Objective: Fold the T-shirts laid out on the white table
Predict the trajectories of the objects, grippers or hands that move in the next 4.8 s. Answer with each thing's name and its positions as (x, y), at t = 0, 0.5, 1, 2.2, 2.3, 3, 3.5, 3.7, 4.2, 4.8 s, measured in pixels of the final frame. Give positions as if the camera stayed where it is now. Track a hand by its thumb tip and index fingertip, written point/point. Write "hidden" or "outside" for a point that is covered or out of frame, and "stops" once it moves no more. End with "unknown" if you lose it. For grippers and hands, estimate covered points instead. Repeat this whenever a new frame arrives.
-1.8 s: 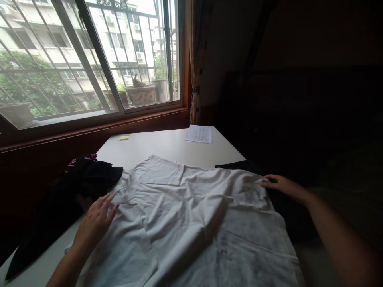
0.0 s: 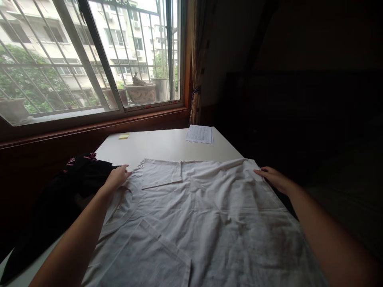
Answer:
white T-shirt: (194, 219) (194, 216) (189, 212) (192, 208) (191, 209) stops
left hand: (131, 172)/(129, 167) (127, 172)/(126, 173) (148, 169)/(150, 164) (141, 161)/(139, 155) (139, 161)/(138, 153) (145, 167)/(143, 160) (133, 164)/(131, 159) (128, 165)/(128, 158) (132, 177)/(132, 170) (134, 176)/(131, 169)
right hand: (254, 170)/(256, 172) (250, 165)/(250, 164) (214, 161)/(211, 156) (188, 158)/(190, 152) (189, 157)/(190, 150) (159, 170)/(160, 161) (174, 164)/(176, 157) unknown

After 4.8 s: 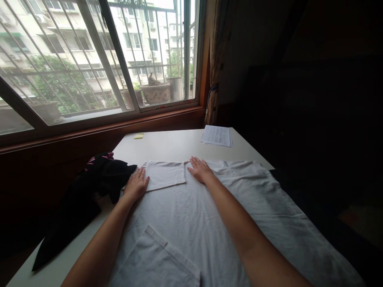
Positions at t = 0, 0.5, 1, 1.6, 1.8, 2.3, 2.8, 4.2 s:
white T-shirt: (203, 217) (201, 215) (203, 214) (202, 211) (203, 211) (204, 214) (204, 214) (198, 211)
left hand: (147, 177)/(145, 170) (146, 176)/(143, 169) (144, 175)/(141, 169) (144, 175)/(141, 169) (144, 175)/(141, 168) (191, 171)/(190, 163) (191, 169)/(188, 162) (187, 166)/(185, 158)
right hand: (188, 167)/(190, 159) (194, 164)/(195, 156) (234, 159)/(237, 159) (243, 155)/(241, 156) (243, 154)/(240, 154) (197, 169)/(199, 161) (214, 160)/(220, 155) (222, 166)/(223, 158)

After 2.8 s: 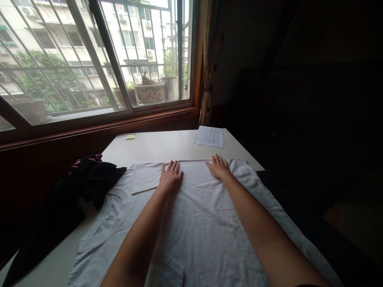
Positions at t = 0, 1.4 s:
right hand: (206, 161)/(212, 156) (213, 168)/(215, 159)

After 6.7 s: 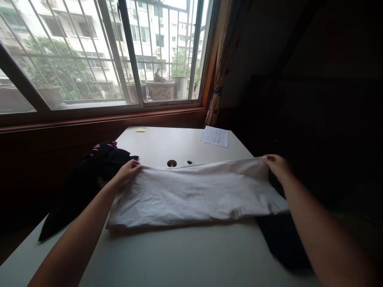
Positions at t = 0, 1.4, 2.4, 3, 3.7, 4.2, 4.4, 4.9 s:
white T-shirt: (194, 194) (188, 220) (190, 223) stops
left hand: (144, 167)/(140, 166) (130, 199)/(132, 191) (128, 203)/(126, 204) (127, 201)/(126, 203) (129, 195)/(126, 197) (130, 194)/(129, 193) (128, 194)/(130, 191) (141, 197)/(142, 193)

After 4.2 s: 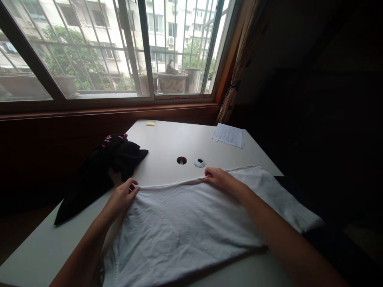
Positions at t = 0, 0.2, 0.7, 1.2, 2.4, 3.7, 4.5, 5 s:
white T-shirt: (200, 222) (201, 222) (199, 222) (200, 222) (200, 220) (197, 216) (197, 212) (197, 212)
left hand: (139, 188)/(138, 187) (138, 188)/(139, 185) (150, 192)/(151, 187) (147, 191)/(145, 189) (137, 192)/(135, 193) (155, 203)/(159, 188) (144, 191)/(150, 179) (187, 203)/(191, 188)
right hand: (204, 180)/(206, 178) (214, 179)/(214, 176) (246, 171)/(247, 172) (260, 171)/(262, 171) (255, 164)/(261, 166) (296, 207)/(301, 207) (300, 214)/(294, 205) (207, 221)/(205, 197)

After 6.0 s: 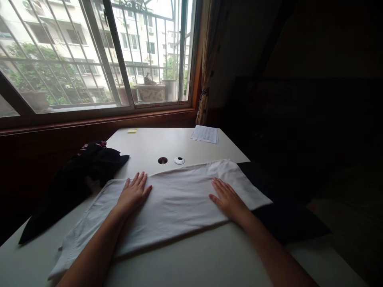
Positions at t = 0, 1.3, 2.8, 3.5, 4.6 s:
white T-shirt: (175, 205) (173, 204) (172, 205) (174, 215) (178, 214)
left hand: (151, 187)/(148, 175) (146, 183)/(141, 174) (142, 184)/(139, 174) (135, 189)/(137, 178) (150, 184)/(152, 179)
right hand: (211, 196)/(212, 182) (240, 185)/(246, 178) (251, 184)/(256, 183) unknown

